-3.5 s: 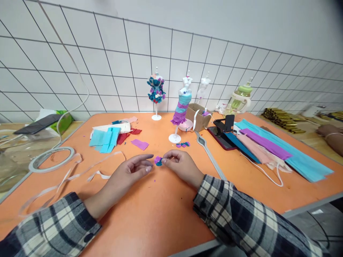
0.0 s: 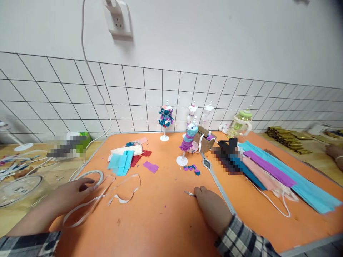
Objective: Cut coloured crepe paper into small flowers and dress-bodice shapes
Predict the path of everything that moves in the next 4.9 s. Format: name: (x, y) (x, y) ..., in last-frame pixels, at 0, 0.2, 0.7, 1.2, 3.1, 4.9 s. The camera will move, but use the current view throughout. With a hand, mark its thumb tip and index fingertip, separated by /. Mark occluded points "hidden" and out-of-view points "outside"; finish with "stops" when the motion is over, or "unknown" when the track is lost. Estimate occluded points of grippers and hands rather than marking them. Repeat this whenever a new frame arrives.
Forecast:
small metal scissors: (192, 194) (190, 194) (170, 187) (178, 185) (176, 180) (186, 178)
small dark teal crepe paper strip: hidden hidden hidden hidden (150, 155) (174, 185)
bunch of light blue crepe paper pieces: (121, 162) (121, 162) (121, 162) (121, 162) (135, 172) (124, 170)
left hand: (99, 181)/(96, 183) (93, 178)/(89, 179) (98, 174)/(96, 175) (119, 173)/(114, 159) (158, 154)/(155, 158) unknown
right hand: (208, 200)/(198, 200) (200, 198)/(194, 199) (168, 197)/(163, 189) (187, 192)/(170, 188) (172, 188)/(169, 183) (185, 184)/(185, 181)

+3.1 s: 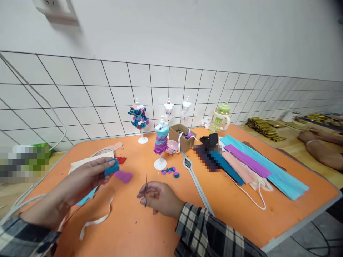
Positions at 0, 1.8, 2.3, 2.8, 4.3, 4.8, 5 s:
small metal scissors: (146, 193) (161, 188) (161, 190) (160, 191) (149, 191) stops
white tape roll: (26, 208) (26, 208) (12, 207) outside (125, 209) (121, 215) (117, 201)
small dark teal crepe paper strip: (111, 168) (137, 203) stops
bunch of light blue crepe paper pieces: (88, 194) (84, 189) stops
right hand: (138, 205)/(139, 197) (161, 193)/(161, 190) (162, 197)/(164, 192) (162, 199)/(165, 194) (135, 205)/(131, 204) (137, 205)/(135, 209) (147, 198)/(143, 200)

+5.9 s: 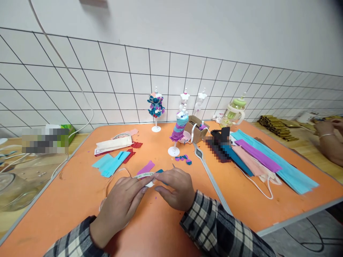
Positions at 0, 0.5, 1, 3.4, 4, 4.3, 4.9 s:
white tape roll: (144, 178) (148, 176) (148, 188) (65, 205) stops
small purple crepe paper strip: (146, 168) (146, 168) (146, 168) (146, 168) (142, 175) (140, 174) (132, 187)
left hand: (143, 189)/(153, 177) (139, 191)/(157, 178) (146, 192)/(154, 183) (99, 221)/(111, 205) (144, 178)/(148, 180) (138, 179)/(145, 181) (142, 188)/(143, 193)
right hand: (157, 186)/(153, 181) (166, 177)/(163, 181) (160, 177)/(164, 190) (198, 172)/(196, 173) (198, 170)/(196, 171) (200, 168)/(197, 167) (196, 171)/(192, 169)

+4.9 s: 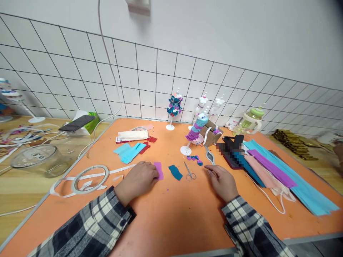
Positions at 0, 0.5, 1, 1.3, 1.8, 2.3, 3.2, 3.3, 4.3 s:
small purple crepe paper strip: (159, 171) (165, 175) (165, 172) (166, 172) (167, 172) (166, 172) (166, 172) (167, 173) (167, 176)
small dark teal crepe paper strip: (175, 172) (171, 157) (170, 162) stops
left hand: (157, 177)/(156, 182) (162, 182)/(162, 186) (166, 183)/(165, 185) (164, 182)/(165, 185) (164, 180)/(165, 183) (164, 180)/(165, 183) (163, 178)/(165, 182) stops
right hand: (208, 171)/(204, 169) (175, 165)/(172, 162) (167, 182)/(168, 181) (167, 182)/(168, 182) (168, 180)/(168, 181) (168, 178)/(168, 180) stops

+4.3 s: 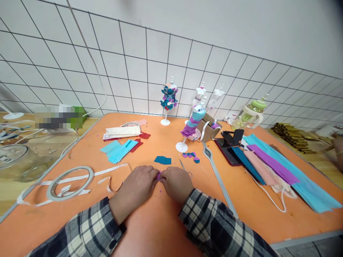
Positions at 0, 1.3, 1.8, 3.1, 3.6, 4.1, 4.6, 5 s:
right hand: (162, 177)/(162, 180) (163, 177)/(164, 178) (163, 176)/(164, 177) (163, 176)/(166, 178) (164, 175)/(164, 177) (164, 176)/(164, 179) (167, 168)/(165, 166) (163, 169)/(161, 170)

